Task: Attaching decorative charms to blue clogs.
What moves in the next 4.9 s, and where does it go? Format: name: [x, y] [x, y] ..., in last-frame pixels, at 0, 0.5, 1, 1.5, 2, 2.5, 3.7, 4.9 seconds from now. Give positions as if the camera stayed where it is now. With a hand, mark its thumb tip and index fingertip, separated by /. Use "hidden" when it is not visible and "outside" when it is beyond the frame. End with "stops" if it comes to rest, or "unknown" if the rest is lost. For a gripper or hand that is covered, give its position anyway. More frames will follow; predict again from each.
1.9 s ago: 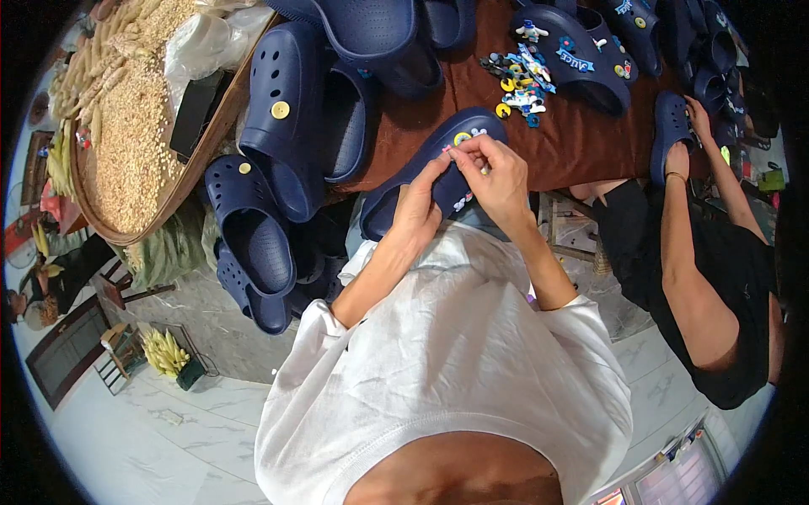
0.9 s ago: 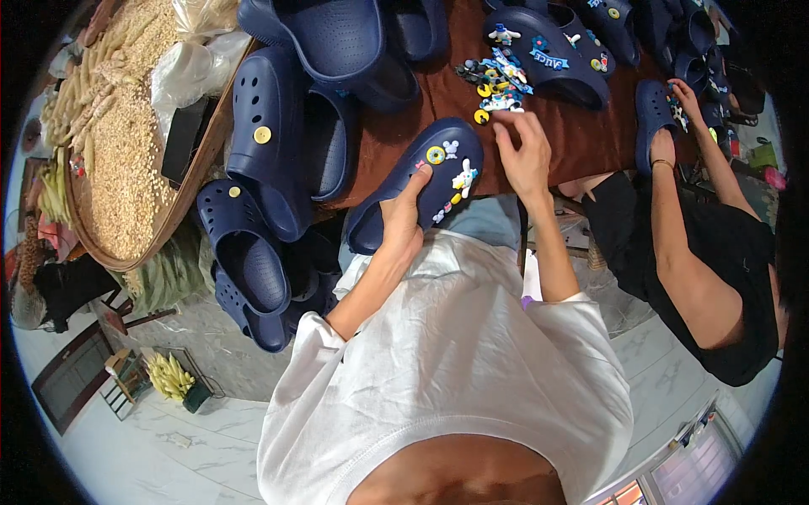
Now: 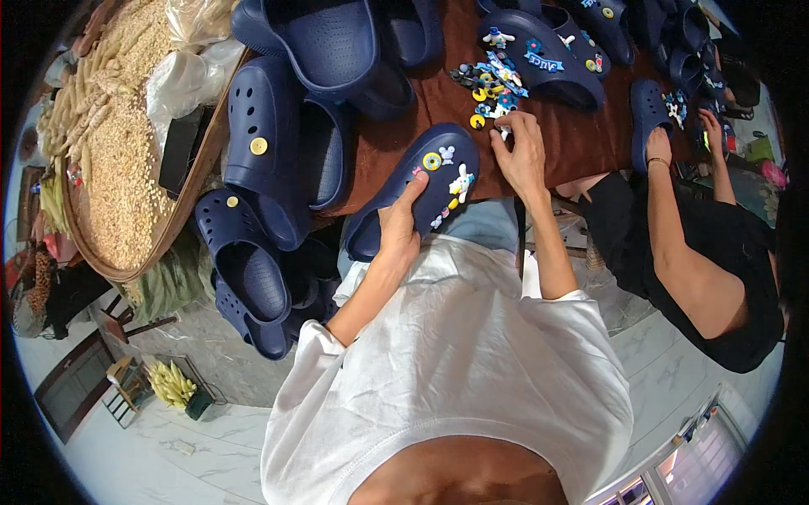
navy clog with colorful charms: [415, 188] [415, 188] [415, 187] [414, 188] [405, 190] [403, 194] [405, 192] [485, 88]
small pink and teal charm: [417, 170] [418, 171] [417, 171] [418, 170] [423, 164] hidden [432, 168] [441, 59]
small lavender charm: hidden hidden hidden [502, 107] [456, 149] [419, 177] [418, 176] [435, 73]
left hand: [425, 178]/[420, 173] [425, 177]/[422, 172] [425, 178]/[421, 172] [423, 175]/[421, 171] [399, 174]/[418, 168] [411, 180]/[419, 177] [421, 176]/[427, 178] [418, 142]/[442, 130]
right hand: [498, 133]/[504, 121] [513, 111]/[509, 96] [515, 117]/[506, 106] [491, 104]/[501, 102] [457, 159]/[457, 144] [427, 187]/[426, 170] [450, 198]/[443, 191] [465, 187]/[479, 161]

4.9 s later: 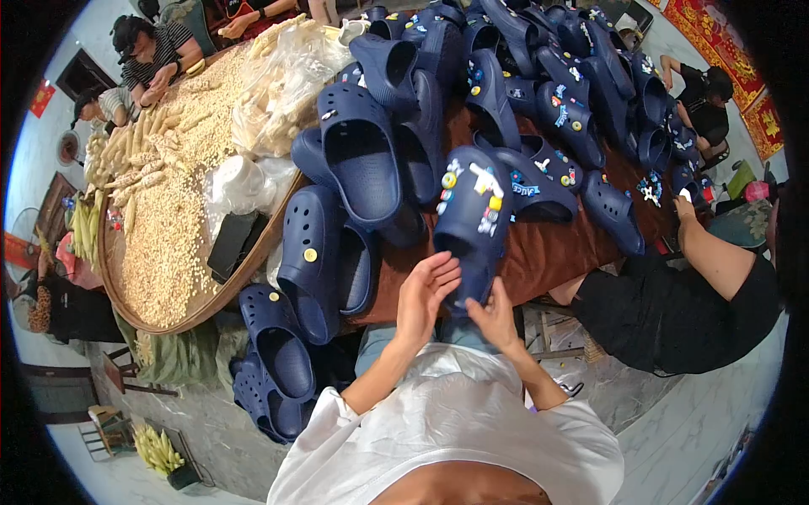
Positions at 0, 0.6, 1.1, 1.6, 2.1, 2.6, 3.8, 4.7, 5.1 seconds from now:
navy clog with colorful charms: [471, 221] [468, 118] [468, 114] [461, 174] stops
navy clog: [386, 69] [386, 69] [386, 69] [386, 69] [386, 65] [442, 115] [428, 290] stops
small pink and teal charm: [445, 196] [447, 86] hidden hidden hidden hidden hidden hidden hidden
left hand: [427, 264]/[445, 255] [418, 277]/[422, 267] [420, 279]/[424, 268] [424, 280]/[427, 269] [426, 281]/[427, 268] [422, 277]/[425, 267] [417, 331]/[391, 292] [455, 310]/[440, 295] [446, 296]/[439, 284]
right hand: [465, 300]/[477, 278] [477, 158]/[501, 158] [469, 142]/[496, 146] [453, 134]/[468, 117] [393, 111]/[401, 91] [453, 201]/[463, 183] [450, 319]/[463, 296] [489, 254]/[499, 243] [490, 270]/[495, 265]

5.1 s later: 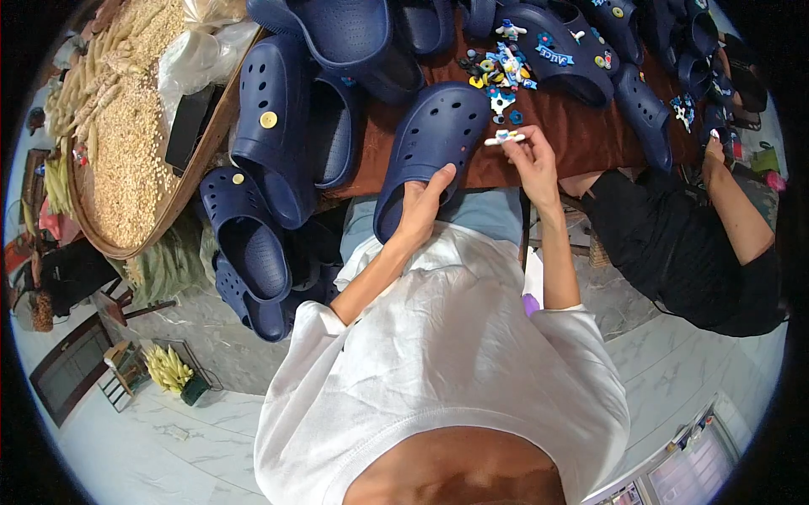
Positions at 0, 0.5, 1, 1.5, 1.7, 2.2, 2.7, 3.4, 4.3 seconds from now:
white and blue cartoon figure charm: [504, 138] [462, 160] stops
light blue heart charm: [498, 120] [498, 120] [498, 120] [498, 120] [499, 120] [494, 124] [473, 128] stops
left hand: [449, 166]/[441, 151] [445, 178]/[440, 159] [447, 183]/[440, 166] [436, 179]/[430, 162] [444, 178]/[434, 162] [436, 177]/[439, 180] [435, 180]/[437, 181] [440, 183]/[438, 185] [440, 189]/[445, 178]
right hand: [505, 141]/[510, 136] [467, 161]/[471, 153] [464, 164]/[471, 160] [496, 138]/[501, 133] [495, 123]/[507, 117] [495, 123]/[493, 120] [480, 125]/[476, 119] [466, 126]/[480, 108] [465, 130]/[477, 103]

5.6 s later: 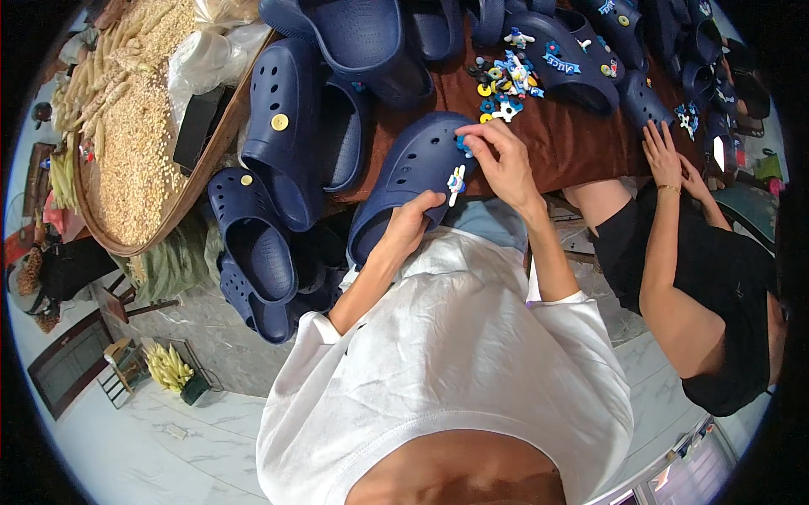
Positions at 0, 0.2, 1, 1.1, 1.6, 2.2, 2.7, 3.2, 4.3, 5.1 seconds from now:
navy clog: [411, 181] [411, 183] [411, 185] [413, 183] [417, 192] [412, 191] [405, 194] [401, 200] [418, 191] [424, 188]
white and blue cartoon figure charm: [456, 184] [458, 185] [456, 198] [452, 197] [452, 204] [455, 205] [459, 210] [461, 219] [463, 221] [466, 216]
light blue heart charm: [468, 154] [469, 157] [473, 169] [470, 167] [472, 175] [476, 177] [481, 185] [481, 201] [491, 201] [493, 195]
blue flower charm: [463, 143] [464, 140] [463, 156] [459, 153] [463, 160] [470, 162] [475, 176] [480, 190] [489, 187] [492, 180]
yellow ring charm: [485, 117] [485, 117] [485, 117] [485, 117] [485, 117] [484, 124] [457, 163] [461, 177] [464, 173] [467, 168]
left hand: [439, 195]/[443, 188] [443, 197]/[444, 186] [442, 217]/[439, 197] [437, 213]/[436, 194] [435, 208]/[434, 194] [441, 209]/[437, 189] [448, 214]/[444, 187] [449, 228]/[444, 193] [449, 211]/[445, 186] [435, 194]/[438, 183]
right hand: [469, 138]/[463, 133] [466, 139]/[465, 128] [465, 153]/[467, 123] [460, 151]/[465, 122] [492, 137]/[492, 129] [485, 126]/[489, 120] [462, 167]/[465, 156] [466, 179]/[463, 145] [466, 175]/[461, 141] [482, 111]/[491, 98]

